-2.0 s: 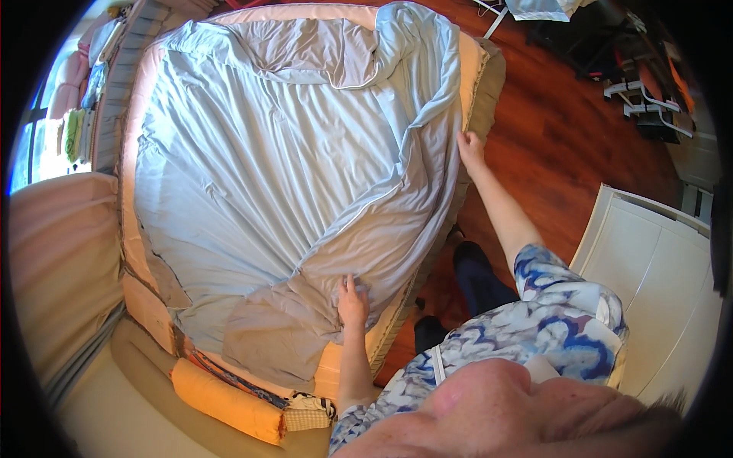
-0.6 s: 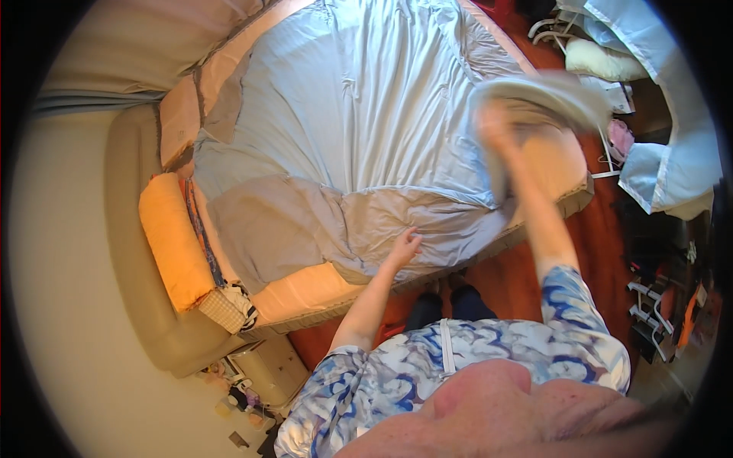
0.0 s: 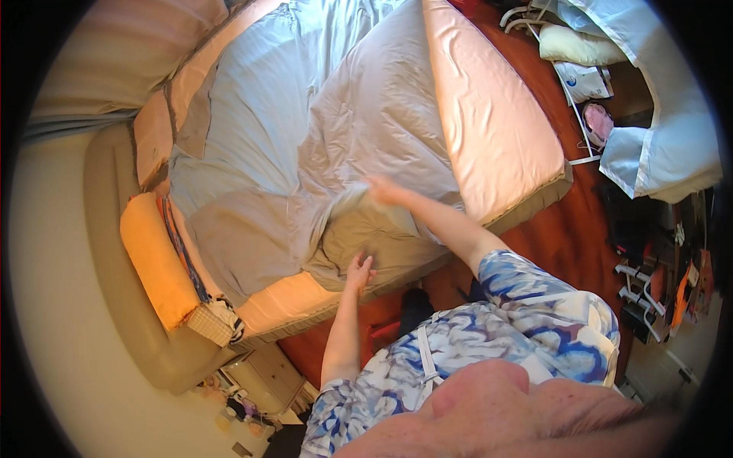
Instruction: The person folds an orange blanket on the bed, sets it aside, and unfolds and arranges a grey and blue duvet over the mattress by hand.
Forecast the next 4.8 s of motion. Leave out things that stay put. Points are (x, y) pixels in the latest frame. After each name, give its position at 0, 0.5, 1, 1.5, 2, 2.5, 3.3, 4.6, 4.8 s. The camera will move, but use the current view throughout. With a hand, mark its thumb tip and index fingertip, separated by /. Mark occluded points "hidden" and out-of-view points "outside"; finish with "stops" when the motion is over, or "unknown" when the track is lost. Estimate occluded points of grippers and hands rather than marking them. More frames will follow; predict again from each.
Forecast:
grey and blue duvet: (318, 143) (376, 163) (374, 158) (409, 135) (444, 112) (388, 121) (334, 189) (253, 240) (253, 240)
left hand: (372, 255)/(363, 251) (443, 249)/(429, 230) (415, 257)/(400, 243) (446, 188)/(438, 166) (417, 145)/(412, 142) (406, 161)/(391, 142) (340, 282)/(337, 283) (245, 329)/(251, 329) (231, 327)/(230, 330)
right hand: (375, 186)/(367, 177) (606, 203)/(605, 206) (613, 178)/(610, 182) (609, 178)/(607, 181) (603, 109)/(602, 106) (517, 147)/(516, 130) (509, 183)/(506, 178) (305, 308)/(297, 302) (292, 304)/(283, 296)

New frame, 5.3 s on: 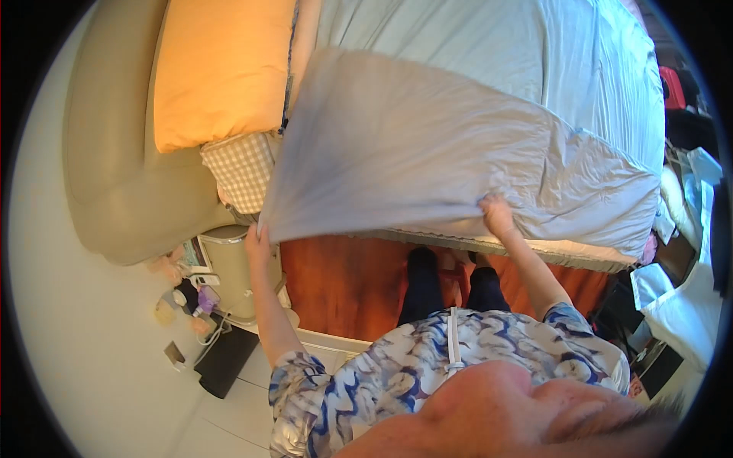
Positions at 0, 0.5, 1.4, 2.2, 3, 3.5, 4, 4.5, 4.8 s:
grey and blue duvet: (470, 103) (480, 122) (472, 105) (496, 73) (496, 73) (496, 73) (496, 73) (659, 189) (651, 180)
left hand: (269, 220)/(267, 221) (287, 240)/(277, 239) (305, 95)/(291, 96) (438, 224)/(448, 202) (531, 262)/(521, 254) (565, 233)/(558, 221) (592, 237)/(584, 230) (619, 239)/(624, 229) (621, 237)/(623, 235)
right hand: (490, 206)/(484, 203) (472, 231)/(469, 222) (483, 173)/(493, 164) (500, 178)/(506, 169) (611, 257)/(607, 256) (627, 282)/(624, 280) (646, 267)/(643, 265) (649, 232)/(645, 237) (664, 250)/(660, 251)

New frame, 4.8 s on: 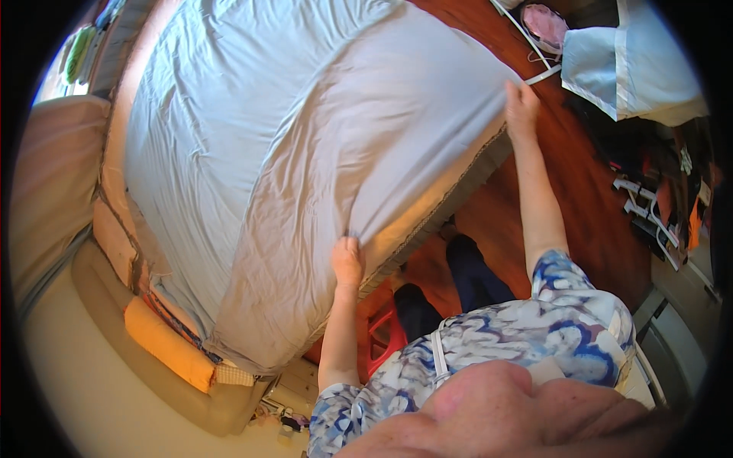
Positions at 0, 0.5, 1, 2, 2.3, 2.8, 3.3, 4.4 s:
grey and blue duvet: (292, 143) (285, 192) (281, 224) (202, 258) (169, 351) (169, 351) (169, 351) (203, 334)
left hand: (354, 251)/(352, 248) (317, 307)/(321, 312) (297, 327)/(303, 323) (163, 333)/(165, 323) (231, 280)/(229, 275) (308, 350)/(302, 346) (297, 380)/(286, 377) (264, 360)/(265, 357)
right hand: (495, 84)/(497, 93) (475, 115)/(476, 118) (482, 110)/(492, 112) outside (325, 144)/(320, 120) (312, 286)/(299, 272) (299, 327)/(284, 319) (267, 287)/(269, 285)

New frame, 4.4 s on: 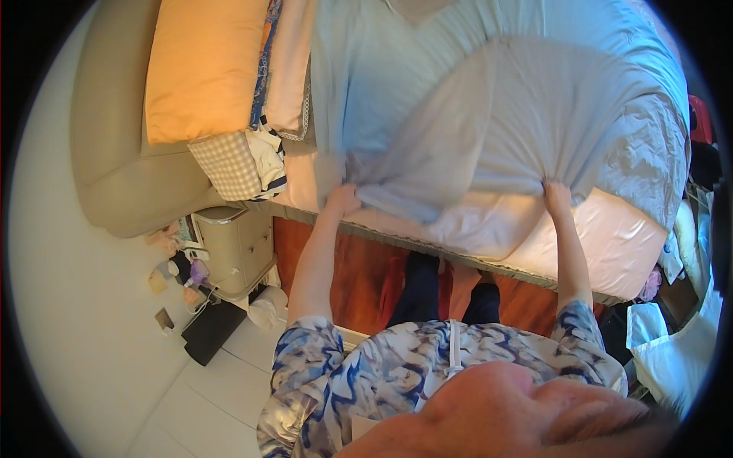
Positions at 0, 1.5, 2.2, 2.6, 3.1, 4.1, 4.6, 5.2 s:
grey and blue duvet: (493, 97) (457, 108) (409, 100) (431, 96) (474, 122) (578, 119) (605, 160) (491, 79)
left hand: (358, 198)/(357, 193) (338, 166)/(337, 162) (316, 143)/(317, 139) (321, 155)/(321, 156) (318, 234)/(320, 226) (377, 175)/(348, 168) (354, 193)/(346, 200) (428, 179)/(403, 163)
right hand: (547, 186)/(544, 185) (416, 92)/(424, 92) (388, 74)/(383, 60) (469, 131)/(473, 118) (490, 214)/(491, 199) (608, 229)/(603, 234) (592, 216)/(590, 220) (580, 268)/(572, 267)

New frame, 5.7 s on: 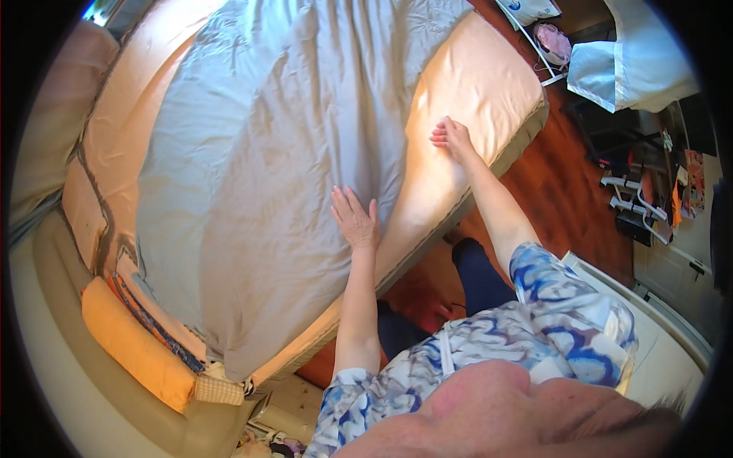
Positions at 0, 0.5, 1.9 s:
grey and blue duvet: (281, 160) (281, 160) (368, 97)
left hand: (374, 203)/(348, 187) (378, 168)/(352, 157) (421, 216)/(417, 207)
right hand: (446, 116)/(439, 127) (429, 29)/(428, 33) (506, 95)/(507, 97)

